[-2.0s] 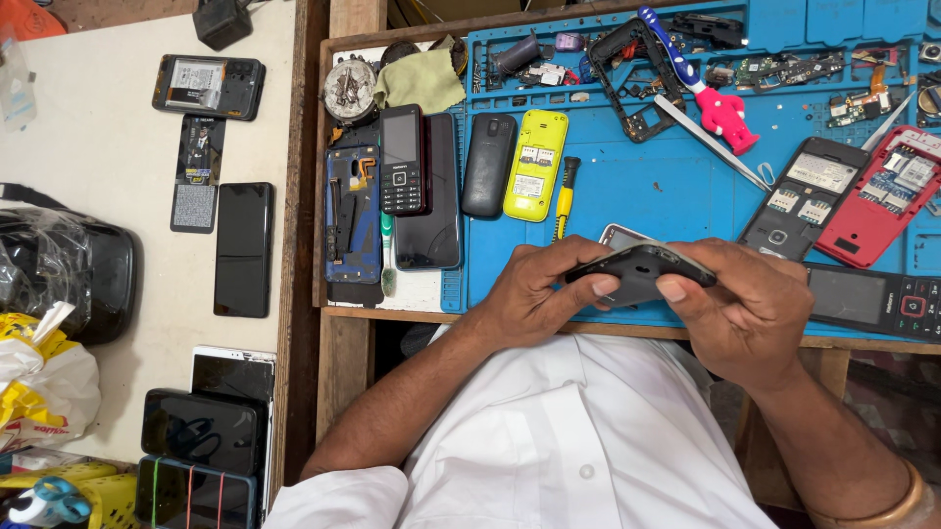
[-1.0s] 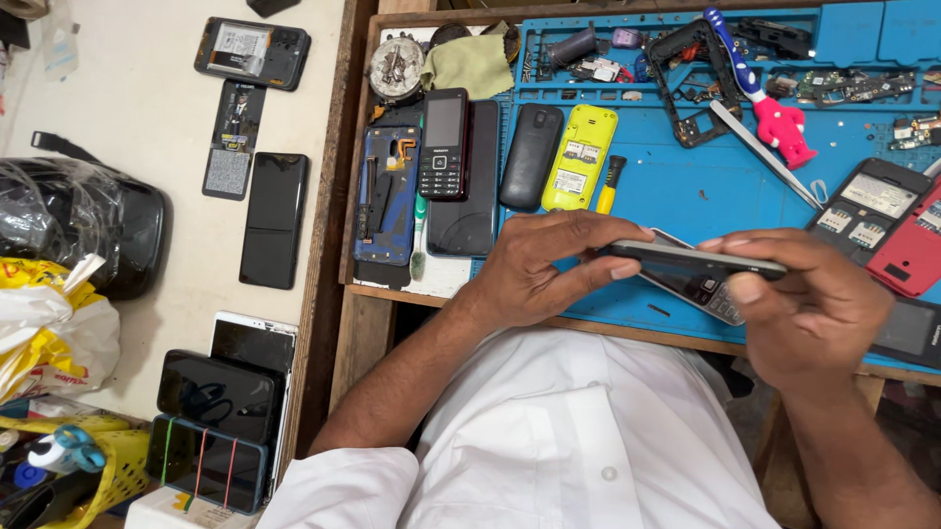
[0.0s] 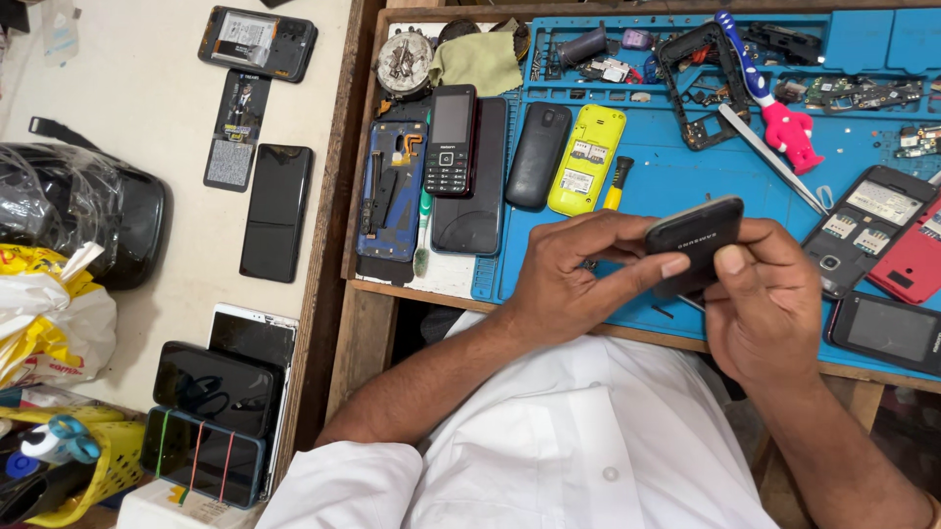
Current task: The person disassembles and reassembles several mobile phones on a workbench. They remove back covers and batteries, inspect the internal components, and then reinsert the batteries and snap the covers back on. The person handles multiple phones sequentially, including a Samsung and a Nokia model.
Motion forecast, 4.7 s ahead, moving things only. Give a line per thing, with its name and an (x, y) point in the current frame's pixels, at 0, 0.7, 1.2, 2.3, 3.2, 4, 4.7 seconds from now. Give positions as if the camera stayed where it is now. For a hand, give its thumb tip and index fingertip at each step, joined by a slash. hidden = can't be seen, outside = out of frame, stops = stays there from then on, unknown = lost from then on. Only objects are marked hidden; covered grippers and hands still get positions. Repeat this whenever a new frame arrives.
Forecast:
Samsung smartphone body: (692, 238) (693, 263) (704, 275) (674, 257) (669, 234) (718, 254) (684, 244)
black Samsung back cover: (694, 250) (693, 269) (713, 280) (680, 258) (672, 238) (719, 259) (687, 251)
left hand: (673, 267)/(676, 227) (665, 291)/(675, 248) (682, 300)/(690, 287) (670, 297)/(683, 220) (654, 262)/(653, 228) (676, 296)/(679, 251) (670, 296)/(660, 233)
right hand: (732, 254)/(718, 238) (734, 271)/(731, 255) (764, 227)/(745, 214) (641, 335)/(708, 192) (672, 284)/(722, 203) (802, 240)/(781, 239) (773, 222)/(741, 231)

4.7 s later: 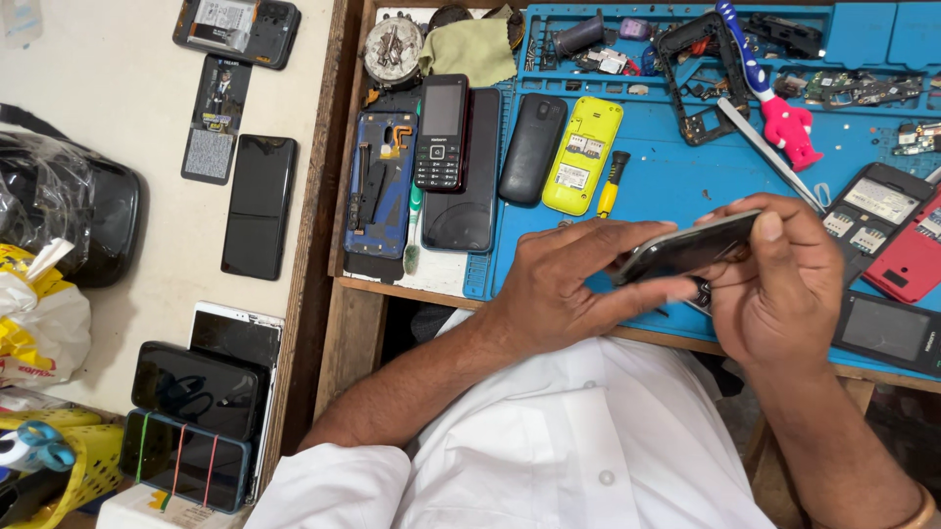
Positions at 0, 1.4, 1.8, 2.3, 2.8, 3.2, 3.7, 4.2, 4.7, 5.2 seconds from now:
Samsung smartphone body: (687, 244) (687, 263) (685, 268) (699, 252) (701, 264) (692, 250) (605, 189) (647, 217) (653, 215) (657, 216)
black Samsung back cover: (690, 251) (690, 267) (688, 274) (705, 266) (702, 273) (693, 259) (605, 189) (649, 222) (656, 220) (663, 222)
left hand: (674, 297)/(665, 233) (663, 293)/(675, 250) (680, 307)/(683, 250) (676, 286)/(684, 250) (679, 291)/(686, 248) (662, 267)/(659, 237) (577, 198)/(594, 167) (638, 232)/(641, 203) (644, 254)/(646, 206) (611, 214)/(643, 202)
right hand: (776, 224)/(743, 232) (734, 273)/(732, 243) (755, 256)/(740, 248) (712, 277)/(711, 222) (718, 273)/(713, 254) (710, 273)/(723, 230) (730, 348)/(754, 322) (714, 206)/(714, 172) (725, 188)/(708, 176) (692, 190)/(698, 141)

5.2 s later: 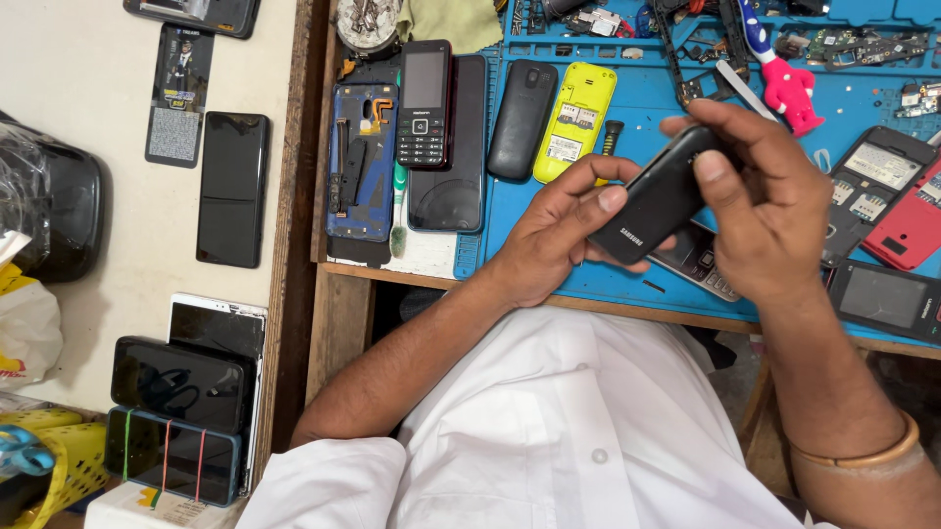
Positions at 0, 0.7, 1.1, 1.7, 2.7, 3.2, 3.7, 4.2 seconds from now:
Samsung smartphone body: (657, 191) (647, 171) (633, 170) (634, 163) (638, 186) (648, 180) (634, 196) (647, 185)
black Samsung back cover: (663, 197) (656, 174) (695, 163) (713, 153) (645, 189) (655, 183) (640, 199) (650, 189)
left hand: (608, 190)/(641, 175) (613, 200)/(613, 194) (596, 194)/(612, 165) (578, 170)/(608, 148) (606, 184)/(625, 176) (642, 222)/(627, 190) (648, 231)/(624, 189) (627, 215)/(628, 178)
right hand: (697, 162)/(703, 108) (605, 257)/(705, 93) (627, 256)/(755, 83) (637, 246)/(782, 68) (597, 253)/(672, 121) (602, 226)/(688, 124) (588, 223)/(694, 139) (688, 194)/(707, 129)

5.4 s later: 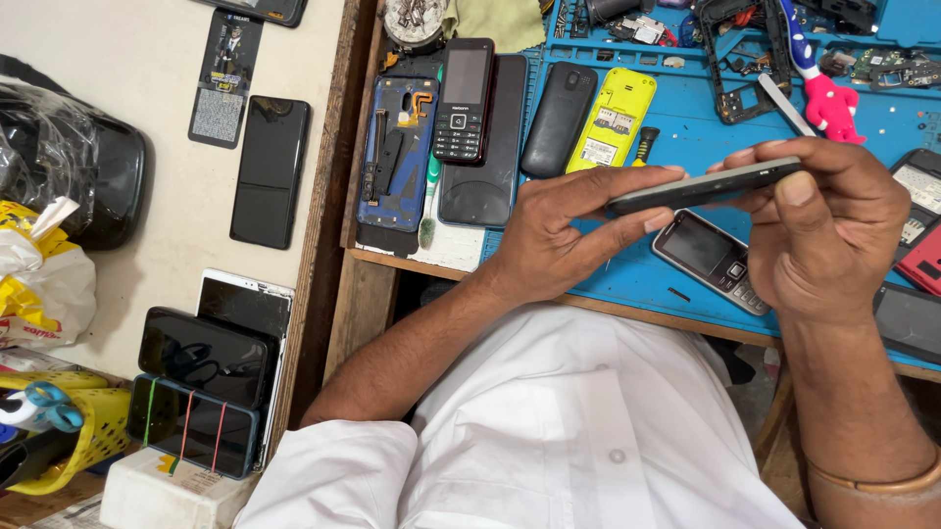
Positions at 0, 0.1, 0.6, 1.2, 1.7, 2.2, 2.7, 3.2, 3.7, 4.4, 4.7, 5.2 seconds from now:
Samsung smartphone body: (703, 182) (699, 182) (675, 178) (707, 194) (701, 191) (700, 202) (698, 229) (718, 229) (742, 218) (408, 67) (451, 31) (657, 128)
black Samsung back cover: (704, 190) (700, 191) (677, 176) (717, 201) (712, 197) (712, 205) (706, 235) (718, 235) (739, 227) (713, 182) (700, 161) (676, 121)
left hand: (655, 226)/(667, 178) (651, 223)/(663, 172) (626, 162)/(652, 130) (666, 246)/(678, 181) (667, 255)/(689, 186) (662, 266)/(685, 173) (650, 272)/(685, 216) (656, 258)/(696, 232) (679, 268)/(718, 246) (368, 78)/(406, 40) (454, 83)/(482, 54) (648, 198)/(637, 132)
right hand: (792, 182)/(773, 158) (792, 185)/(768, 161) (763, 207)/(762, 114) (727, 211)/(750, 126) (710, 210)/(742, 127) (700, 244)/(750, 124) (733, 238)/(738, 170) (759, 221)/(752, 204) (781, 196)/(768, 185) (817, 204)/(826, 163) (690, 272)/(709, 203) (722, 244)/(786, 159)

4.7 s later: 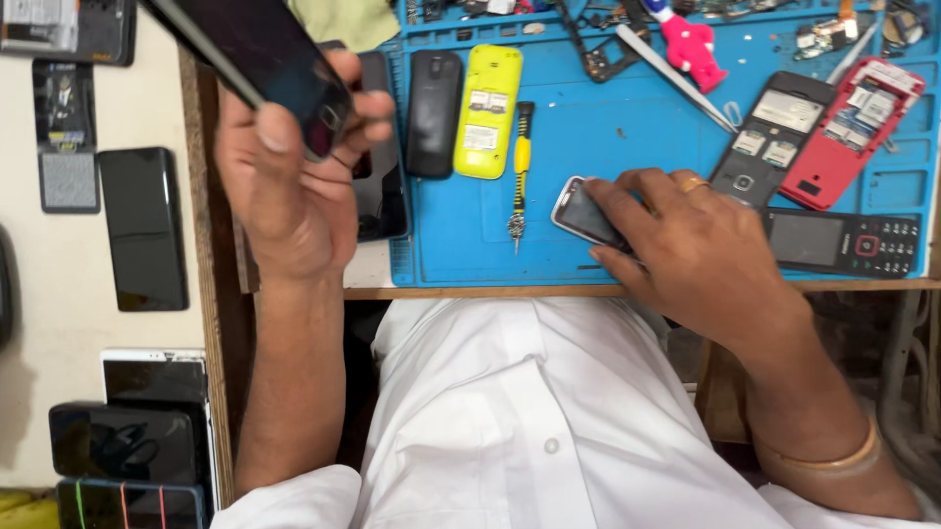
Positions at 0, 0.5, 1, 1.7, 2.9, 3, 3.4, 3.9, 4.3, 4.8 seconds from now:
Samsung smartphone body: (257, 59) (526, 116) (611, 171) (753, 112) (749, 87) (710, 113) (663, 153) (622, 176) (565, 200) (535, 183)
black Samsung back cover: (567, 149) (528, 115) (613, 165) (582, 132) (605, 158) stops
black plastic phone midframe: (600, 29) (600, 29) (600, 29) (600, 29) (601, 145) (608, 168) (626, 163) (608, 212) (563, 252) (632, 193)
left hand: (275, 120)/(312, 74) (532, 193)/(510, 123) (604, 246)/(574, 153) (584, 211)/(539, 125) (526, 111)/(554, 105) (539, 119)/(567, 117) (584, 71)/(618, 32) (535, 172)/(612, 106) (497, 153)/(568, 108) (527, 122)/(549, 89)
right hand: (595, 253)/(597, 182) (614, 223)/(655, 128) (613, 227)/(627, 129) (815, 132)/(737, 94) (822, 105)/(715, 98) (782, 116)/(685, 110) (677, 159)/(647, 122) (662, 180)/(606, 142) (552, 277)/(583, 148) (655, 175)/(669, 143)

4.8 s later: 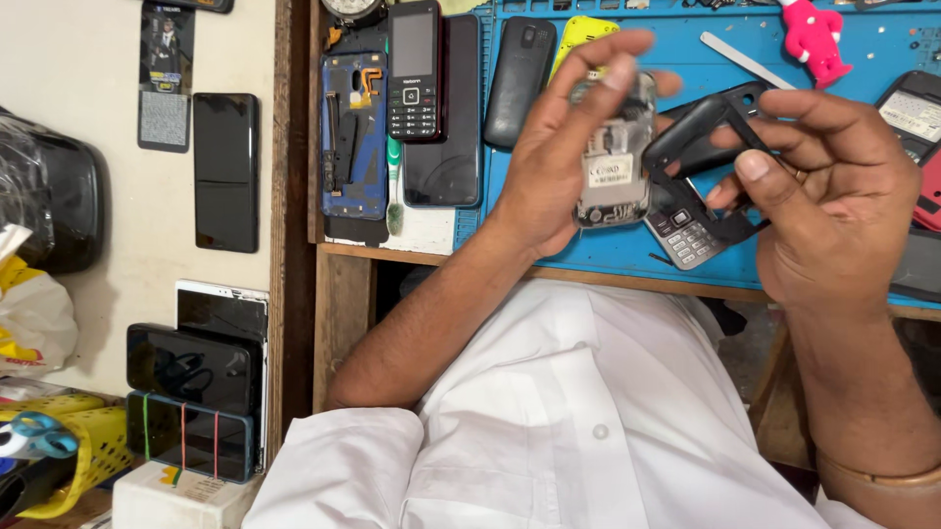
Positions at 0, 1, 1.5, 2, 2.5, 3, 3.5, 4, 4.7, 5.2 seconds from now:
Samsung smartphone body: (613, 150) (629, 162) (659, 205) (648, 188) (652, 191) (653, 186) (671, 202) (695, 204) (706, 151) (746, 122)
black plastic phone midframe: (713, 173) (743, 158) (683, 206) (655, 190) (656, 196) (657, 190) (674, 206) (697, 208) (708, 155) (746, 125)
left hand: (616, 82)/(641, 51) (590, 67)/(664, 42) (658, 108)/(718, 94) (632, 94)/(686, 58) (643, 100)/(695, 71) (669, 118)/(708, 97) (694, 155)/(683, 62) (717, 185)/(712, 65) (665, 144)/(667, 141) (684, 159)/(698, 130)
right hand: (745, 152)/(767, 118) (816, 122)/(811, 101) (707, 158)/(712, 130) (622, 270)/(673, 119) (608, 280)/(669, 116) (604, 277)/(671, 116) (750, 160)/(728, 133) (757, 175)/(758, 155) (801, 165)/(768, 138) (850, 128)/(795, 139)

